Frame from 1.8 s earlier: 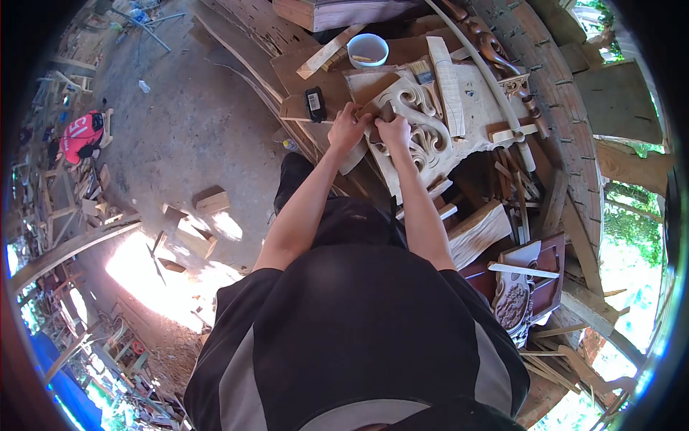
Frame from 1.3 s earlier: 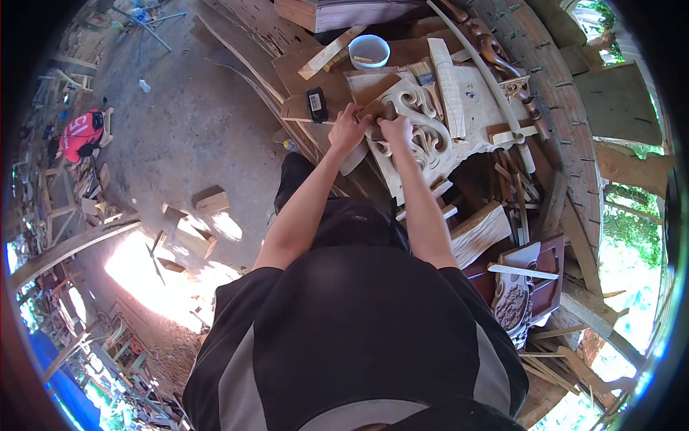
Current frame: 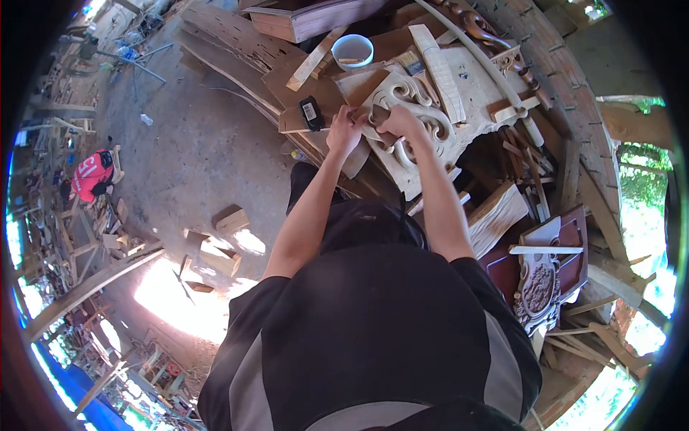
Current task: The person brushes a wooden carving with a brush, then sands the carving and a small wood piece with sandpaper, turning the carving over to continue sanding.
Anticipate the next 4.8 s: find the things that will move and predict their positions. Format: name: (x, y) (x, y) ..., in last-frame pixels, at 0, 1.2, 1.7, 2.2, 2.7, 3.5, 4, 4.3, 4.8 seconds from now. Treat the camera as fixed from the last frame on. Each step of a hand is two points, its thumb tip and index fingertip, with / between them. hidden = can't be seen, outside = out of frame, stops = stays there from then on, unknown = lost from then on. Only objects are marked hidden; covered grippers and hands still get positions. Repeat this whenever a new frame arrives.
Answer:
folded brown sandpaper: (383, 121) (406, 142) (381, 128) (383, 125) (381, 119) (382, 123) (378, 120) (376, 120) (402, 120)
right hand: (378, 129)/(389, 124) (400, 139)/(406, 142) (377, 128)/(386, 128) (376, 128)/(392, 124) (376, 126)/(389, 118) (378, 126)/(388, 115) (374, 125)/(390, 112) (374, 126)/(386, 115) (397, 131)/(401, 121)

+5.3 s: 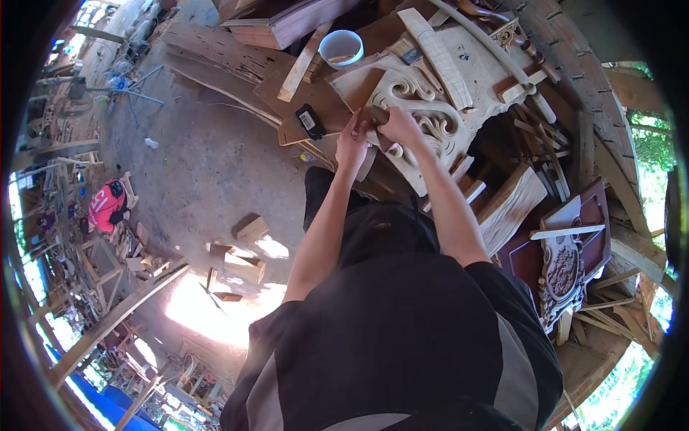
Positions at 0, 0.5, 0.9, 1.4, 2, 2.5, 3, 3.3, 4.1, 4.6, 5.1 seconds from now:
folded brown sandpaper: (379, 119) (379, 118) (403, 154) (426, 169) (395, 127) (394, 127) (394, 122) (394, 122) (396, 124) (395, 125) (419, 141)
left hand: (365, 121)/(358, 110) (365, 123)/(358, 110) (367, 125)/(360, 112) (385, 142)/(379, 124) (372, 128)/(357, 106) stops
right hand: (382, 122)/(388, 114) (381, 124)/(390, 114) (397, 159)/(404, 144) (417, 167)/(425, 161) (389, 130)/(400, 126) (390, 135)/(399, 129) (392, 129)/(400, 127) (392, 130)/(403, 128) (388, 136)/(399, 134) (392, 130)/(400, 133) (409, 147)/(418, 145)

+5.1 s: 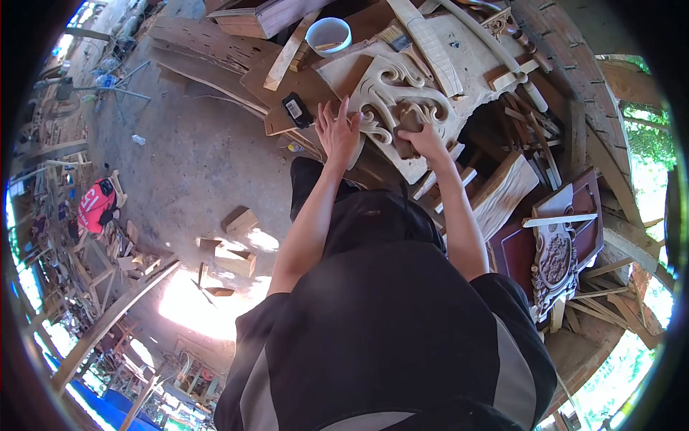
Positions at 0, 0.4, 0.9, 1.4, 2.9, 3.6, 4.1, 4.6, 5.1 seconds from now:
folded brown sandpaper: (408, 128) (379, 114) (403, 124) (384, 123) (402, 120) (388, 124) (394, 124) (389, 122) (404, 152)
right hand: (399, 134)/(407, 132) (374, 123)/(386, 121) (392, 134)/(403, 125) (379, 126)/(388, 131) (391, 128)/(401, 124) (384, 126)/(394, 117) (389, 121)/(399, 109) (384, 124)/(393, 115) (397, 154)/(405, 145)

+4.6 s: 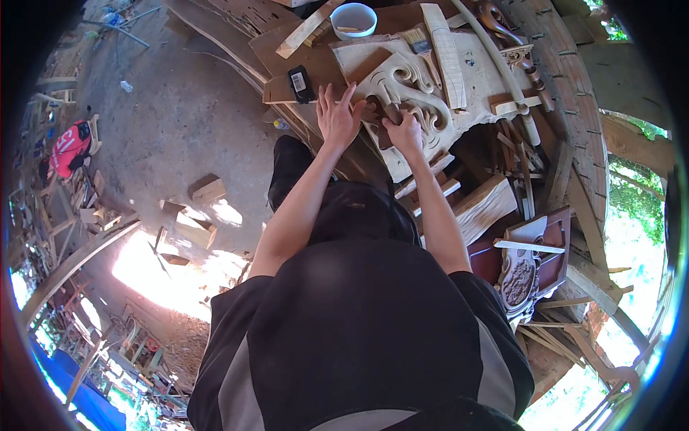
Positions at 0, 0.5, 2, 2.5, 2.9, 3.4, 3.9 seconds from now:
folded brown sandpaper: (390, 119) (398, 150) (381, 118) (404, 103) (404, 96) (414, 114) (439, 163)
right hand: (385, 119)/(394, 113) (391, 150)/(400, 144) (373, 119)/(383, 121) (399, 101)/(403, 99) (408, 103)/(403, 94) (419, 119)/(417, 110) (437, 157)/(442, 159)

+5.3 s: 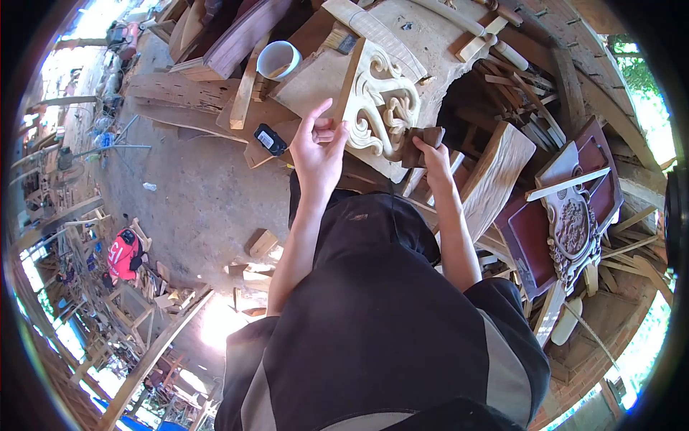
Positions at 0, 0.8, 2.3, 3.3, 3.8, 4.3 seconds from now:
pale openwork wooden carving: (377, 106) (462, 115) (464, 121) (454, 130) stops
left hand: (347, 124)/(334, 105) (408, 237)/(424, 233) (410, 242)/(425, 243) (383, 228)/(392, 234) (386, 224)/(402, 227) (385, 224)/(394, 230)
right hand: (414, 138)/(414, 136) (373, 124)/(376, 113) (373, 91)/(378, 74) (391, 77)/(398, 53) (407, 70)/(395, 58) (434, 78)/(422, 70)

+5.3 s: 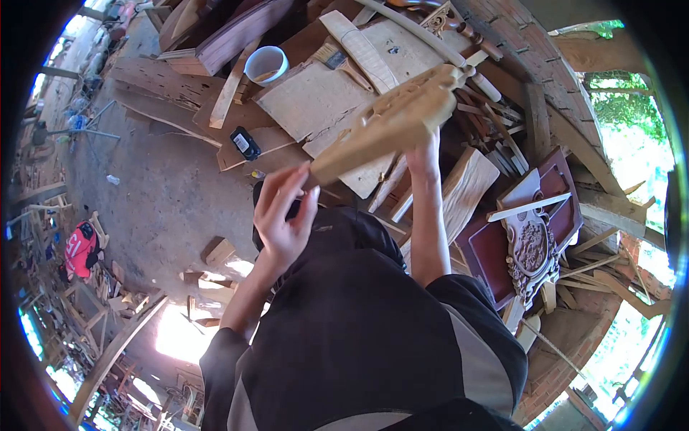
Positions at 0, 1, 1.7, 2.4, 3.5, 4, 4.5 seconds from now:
pale openwork wooden carving: (393, 119) (317, 132) (320, 129) (321, 115) (324, 103) (318, 104) (317, 105)
folded brown sandpaper: hidden (379, 149) (379, 142) (396, 114) (336, 125) (307, 134) (309, 132)
left hand: (313, 189)/(307, 167) (275, 161)/(271, 152) (286, 149)/(275, 142) (287, 144)/(275, 133) (300, 126)/(280, 101) (294, 127)/(281, 103) (289, 120)/(284, 102)
right hand: (414, 113)/(414, 103) (370, 148)/(377, 146) (371, 141)/(380, 137) (393, 104)/(395, 97) (334, 125)/(342, 117) (318, 133)/(317, 128) (320, 132)/(318, 126)

